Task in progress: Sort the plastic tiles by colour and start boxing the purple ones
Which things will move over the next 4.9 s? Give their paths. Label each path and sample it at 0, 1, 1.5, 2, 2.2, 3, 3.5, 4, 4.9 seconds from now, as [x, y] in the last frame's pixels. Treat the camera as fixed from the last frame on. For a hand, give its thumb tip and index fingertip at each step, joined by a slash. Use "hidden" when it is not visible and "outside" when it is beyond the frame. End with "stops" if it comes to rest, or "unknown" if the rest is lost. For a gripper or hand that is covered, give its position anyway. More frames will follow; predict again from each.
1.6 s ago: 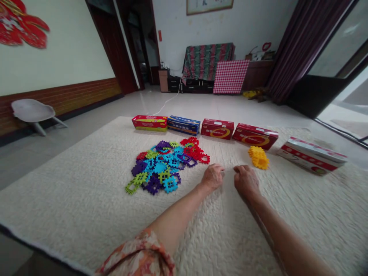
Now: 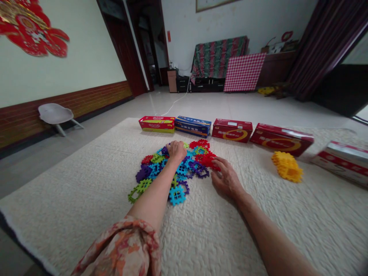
left hand: [183, 148]/[184, 147] [159, 161]/[161, 155] [158, 151]/[162, 146] [202, 160]/[204, 158] [170, 153]/[174, 149] [164, 157]/[161, 158] [156, 151]/[156, 150] [157, 147]/[159, 146] [163, 148]/[164, 148]
right hand: [213, 172]/[210, 162] [215, 177]/[212, 170] [217, 175]/[213, 168] [215, 176]/[211, 170] [198, 170]/[194, 166] [178, 151]/[171, 147] [180, 147]/[176, 140] [179, 148]/[176, 147] [177, 152]/[174, 147]

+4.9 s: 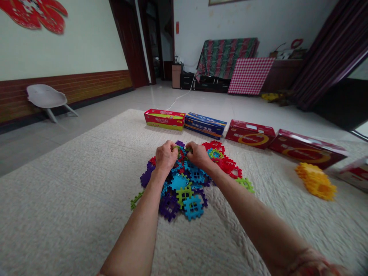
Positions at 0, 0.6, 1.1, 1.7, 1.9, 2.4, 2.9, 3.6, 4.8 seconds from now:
left hand: [174, 148]/[175, 147] [239, 174]/[240, 169] [198, 158]/[200, 154] [160, 169]/[164, 163] [151, 187]/[157, 178] [152, 198]/[153, 185] [146, 188]/[149, 181] [220, 188]/[219, 181] [247, 200]/[245, 201]
right hand: [190, 153]/[185, 147] [252, 167]/[244, 156] [218, 154]/[216, 154] [247, 169]/[244, 160] [203, 183]/[197, 176] [183, 190]/[182, 175] [179, 183]/[176, 169] unknown

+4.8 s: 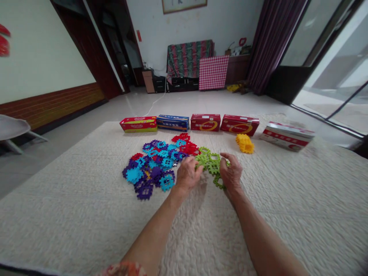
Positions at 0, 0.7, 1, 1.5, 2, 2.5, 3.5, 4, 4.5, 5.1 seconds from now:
green open-centre tile: hidden hidden hidden hidden [218, 158] [218, 158] [218, 158] [219, 157] [224, 151] [226, 137]
left hand: [198, 164]/[198, 165] [189, 163]/[194, 160] [197, 163]/[200, 158] [214, 152]/[214, 152] [211, 142]/[213, 148] stops
right hand: [224, 158]/[219, 154] [192, 148]/[187, 145] [211, 168]/[208, 152] [224, 185]/[218, 161] [240, 180]/[232, 160] [238, 172]/[228, 166] [226, 146]/[220, 141] [225, 158]/[214, 154] [226, 149]/[223, 146] [231, 142]/[224, 133]

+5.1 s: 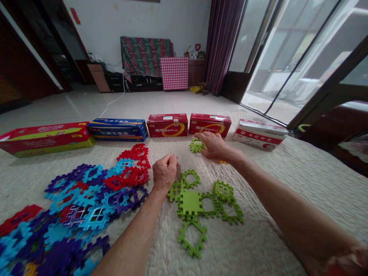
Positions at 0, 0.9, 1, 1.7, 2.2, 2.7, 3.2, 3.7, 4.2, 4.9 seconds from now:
green round-hole tile: [190, 179] [190, 179] [190, 179] [194, 164] [196, 145] [195, 146] [196, 148] [196, 148] [196, 148] hidden
green window tile: [176, 191] [176, 191] [176, 191] [176, 191] [176, 191] [176, 191] [176, 191] [177, 192] [180, 193] [196, 149]
left hand: [175, 156]/[179, 162] [175, 155]/[178, 162] [175, 155]/[178, 163] [175, 156]/[179, 163] [175, 156]/[179, 163] [175, 156]/[179, 163] [170, 153]/[174, 157] [157, 152]/[162, 151] [159, 152]/[164, 151] [162, 152]/[167, 152]
right hand: [204, 151]/[194, 139] [201, 185]/[187, 181] [197, 181]/[187, 179] [197, 169]/[189, 156] [197, 153]/[191, 140] [198, 154]/[188, 141] [201, 155]/[187, 142] [181, 187]/[178, 187] [180, 188]/[182, 186] [198, 157]/[188, 145]

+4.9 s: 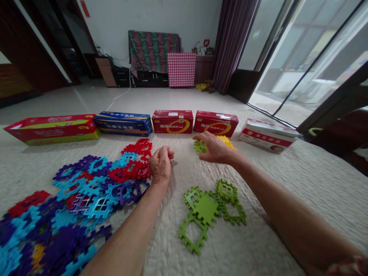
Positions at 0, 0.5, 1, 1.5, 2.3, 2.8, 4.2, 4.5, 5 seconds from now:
green window tile: [227, 189] [227, 189] [227, 189] [227, 189] [223, 180] [214, 176] [202, 144] stops
solid green tile: [206, 207] [206, 207] [206, 207] [206, 207] [206, 207] [206, 207] [206, 207] [205, 204] [210, 171]
right hand: [202, 155]/[193, 142] [203, 149]/[194, 138] [227, 128]/[221, 126] [236, 207]/[222, 186] [230, 189]/[214, 175] [224, 184]/[205, 171] [221, 214]/[197, 199] [220, 213]/[199, 202] [212, 179]/[207, 165]

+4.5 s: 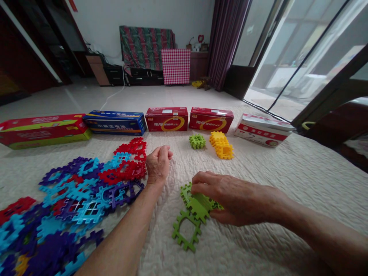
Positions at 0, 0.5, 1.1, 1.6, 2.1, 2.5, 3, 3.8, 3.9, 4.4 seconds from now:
solid green tile: [201, 202] [206, 168] [201, 144] [201, 146] [202, 146] [202, 146] [202, 146] hidden hidden hidden
green arched window tile: [189, 194] [189, 194] [189, 194] [189, 194] [189, 194] [195, 184] [204, 177] [204, 147] stops
right hand: [216, 211]/[195, 201] [208, 176]/[203, 163] [204, 151]/[197, 138] [201, 153]/[195, 140] [203, 181]/[192, 170] [196, 186]/[193, 189] [208, 187]/[197, 174] [208, 155]/[200, 140] [208, 155]/[200, 141] [207, 171]/[200, 160]

